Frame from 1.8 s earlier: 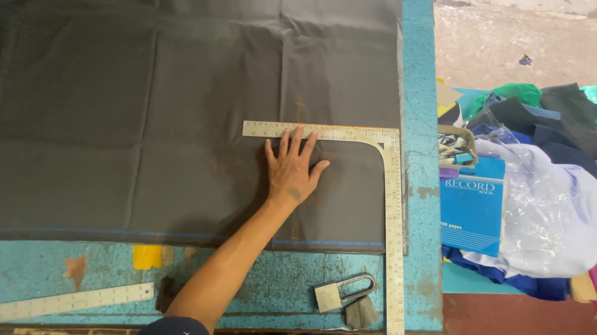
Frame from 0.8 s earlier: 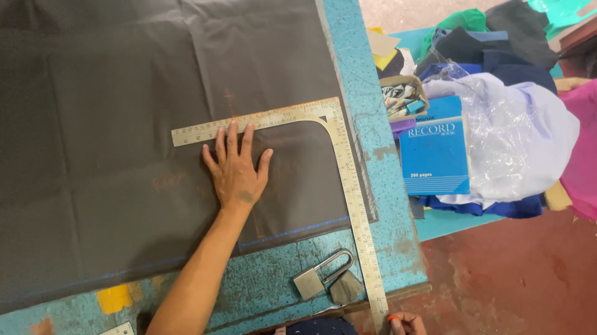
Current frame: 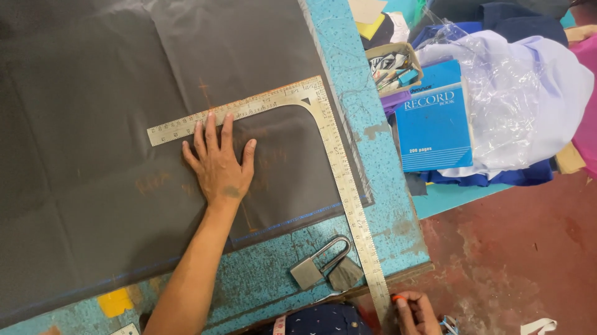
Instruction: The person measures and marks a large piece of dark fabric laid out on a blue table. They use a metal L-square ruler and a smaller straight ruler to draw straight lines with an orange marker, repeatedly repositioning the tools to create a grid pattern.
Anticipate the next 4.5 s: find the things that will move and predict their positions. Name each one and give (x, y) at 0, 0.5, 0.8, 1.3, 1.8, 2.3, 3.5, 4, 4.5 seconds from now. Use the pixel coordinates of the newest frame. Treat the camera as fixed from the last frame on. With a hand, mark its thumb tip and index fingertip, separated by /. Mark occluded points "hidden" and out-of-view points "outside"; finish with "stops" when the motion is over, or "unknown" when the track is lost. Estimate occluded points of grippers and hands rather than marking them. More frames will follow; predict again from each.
metal L-square ruler: (331, 130) (327, 131) (323, 130) (326, 132) (326, 130) (321, 129) (311, 127) stops
small worn orange tailor's chalk: (396, 298) hidden hidden hidden hidden (385, 231) (206, 112) (279, 90) (402, 206)
left hand: (252, 140)/(229, 115) (250, 141)/(227, 115) (247, 143)/(224, 117) (249, 143)/(227, 118) (254, 135)/(231, 116) (299, 136)/(280, 99) (272, 132)/(265, 103) (295, 142)/(273, 106) (294, 141)/(273, 104)
right hand: (400, 298)/(396, 299) (376, 245)/(384, 245) (353, 242)/(372, 238) (355, 243)/(371, 240) (353, 241)/(371, 242) (370, 236)/(380, 220) (212, 112)/(209, 110) (286, 89)/(285, 90) (409, 198)/(408, 202)

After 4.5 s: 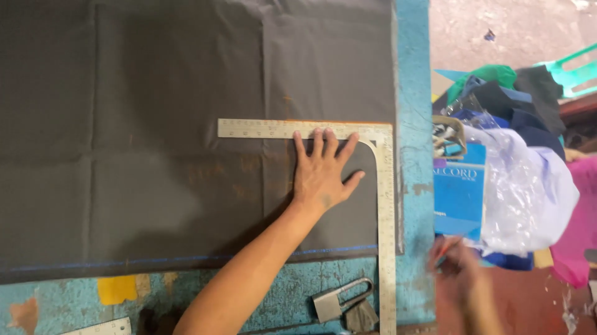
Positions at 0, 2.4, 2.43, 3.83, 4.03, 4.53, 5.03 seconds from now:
short straight metal ruler: (95, 329) outside outside (233, 322) (234, 326) (299, 294) (337, 259)
small worn orange tailor's chalk: (439, 260) hidden hidden (394, 242) (399, 243) (392, 242) (390, 244)
left hand: (363, 172)/(355, 133) outside/(67, 333) outside/(65, 333) (270, 293)/(269, 273) (274, 293)/(273, 275) (351, 268)/(330, 248) (379, 239)/(362, 219)
right hand: (449, 254)/(446, 257) (522, 236)/(526, 235) (519, 241)/(524, 237) (400, 242)/(399, 239) (403, 244)/(403, 237) (393, 241)/(393, 240) (394, 246)/(390, 248)

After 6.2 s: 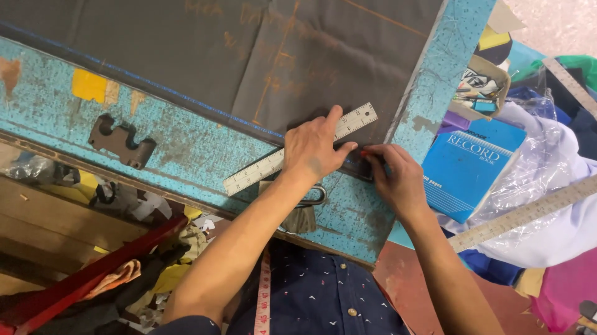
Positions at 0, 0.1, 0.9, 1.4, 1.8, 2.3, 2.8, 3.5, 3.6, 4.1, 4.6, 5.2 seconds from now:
short straight metal ruler: (300, 149) (301, 149) (329, 130) (369, 110) (368, 110) (376, 106) (375, 107) (376, 108) (376, 109) (375, 111) (372, 112) (370, 110)
small worn orange tailor's chalk: (364, 153) (363, 151) (378, 190) (378, 185) (377, 181) (379, 182) (377, 182) (379, 181) (380, 181) (381, 179) (429, 51) (412, 26)
left hand: (352, 147)/(338, 116) (351, 147)/(338, 116) (363, 105)/(359, 97) (396, 77)/(402, 31) (364, 126)/(381, 75) (374, 123)/(386, 73) (384, 107)/(396, 59) (388, 99)/(398, 54) (388, 99)/(398, 54) (388, 100)/(399, 54) (398, 87)/(408, 44) (396, 84)/(403, 41)
right hand: (369, 156)/(364, 152) (367, 156)/(363, 152) (385, 192)/(380, 187) (385, 185)/(382, 184) (382, 183)/(380, 180) (382, 181)/(380, 178) (380, 184)/(380, 179) (383, 182)/(383, 180) (383, 182)/(383, 179) (388, 179)/(386, 175) (427, 55)/(431, 50) (415, 29)/(412, 24)

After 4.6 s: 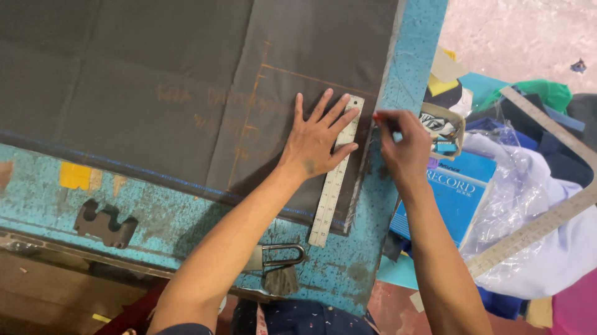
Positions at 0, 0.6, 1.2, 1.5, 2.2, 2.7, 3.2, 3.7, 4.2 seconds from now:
short straight metal ruler: (337, 171) (335, 169) (334, 168) (334, 175) (335, 176) (328, 141) (328, 102) (325, 96) (325, 94)
small worn orange tailor's chalk: (377, 116) (361, 92) (396, 141) (415, 168) (437, 212) (432, 211) (427, 213) (424, 211) (420, 209)
left hand: (357, 147)/(359, 110) (354, 144)/(355, 107) (353, 146)/(355, 108) (349, 156)/(334, 138) (352, 155)/(336, 141) (338, 123)/(350, 120) (321, 103)/(289, 76) (310, 92)/(261, 65) (309, 89)/(258, 65)
right hand: (375, 119)/(378, 115) (365, 94)/(361, 91) (404, 109)/(397, 108) (418, 171)/(419, 171) (441, 209)/(437, 205) (436, 207)/(432, 207) (432, 210)/(427, 207) (427, 207)/(421, 206) (425, 206)/(419, 205)

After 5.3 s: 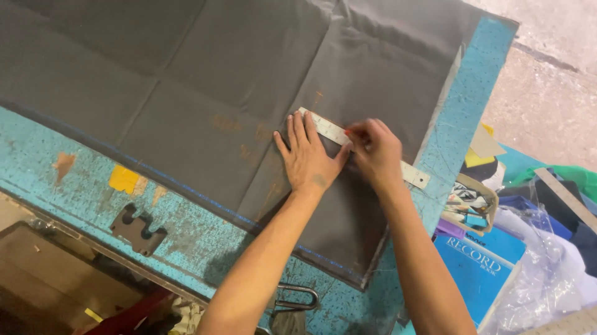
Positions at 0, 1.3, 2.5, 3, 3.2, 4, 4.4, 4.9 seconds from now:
short straight metal ruler: (363, 148) (361, 160) (288, 117) (274, 97) (275, 99) (275, 101) (262, 89) (230, 72)
small worn orange tailor's chalk: (349, 132) hidden (309, 223) (317, 203) (322, 163) (337, 127) (349, 139) (332, 125)
left hand: (347, 151)/(306, 116) (350, 159)/(312, 124) (278, 111)/(285, 108) (293, 101)/(303, 100) (293, 103)/(305, 100) (292, 103)/(308, 100) (280, 87)/(293, 83) (315, 163)/(323, 139)
right hand: (348, 135)/(351, 132) (440, 225)/(443, 209) (289, 223)/(301, 212) (309, 205)/(316, 199) (315, 165)/(324, 160) (333, 129)/(337, 125) (347, 143)/(350, 134) (331, 125)/(332, 119)

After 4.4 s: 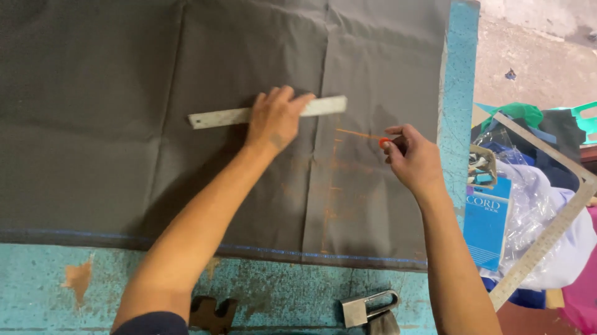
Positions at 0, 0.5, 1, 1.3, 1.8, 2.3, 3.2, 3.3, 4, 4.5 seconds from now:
short straight metal ruler: (268, 113) (231, 103) stops
small worn orange tailor's chalk: (384, 142) (363, 133) (363, 136) (369, 145) (255, 316) outside outside outside hidden hidden
large square orange tailor's chalk: hidden hidden hidden hidden hidden hidden hidden hidden (306, 291) (392, 170)
wooden drawer: hidden hidden hidden hidden outside outside outside outside (125, 327) hidden
left hand: (301, 110)/(311, 102) (361, 175)/(362, 150) (373, 175)/(366, 151) (355, 209)/(349, 178) outside outside outside outside (159, 331)/(148, 327) (280, 252)/(269, 235)
right hand: (387, 147)/(387, 138) (365, 134)/(364, 129) (364, 133)/(361, 133) (368, 144)/(364, 137) (257, 323)/(248, 312) outside outside outside (312, 292)/(313, 289) (394, 172)/(393, 159)

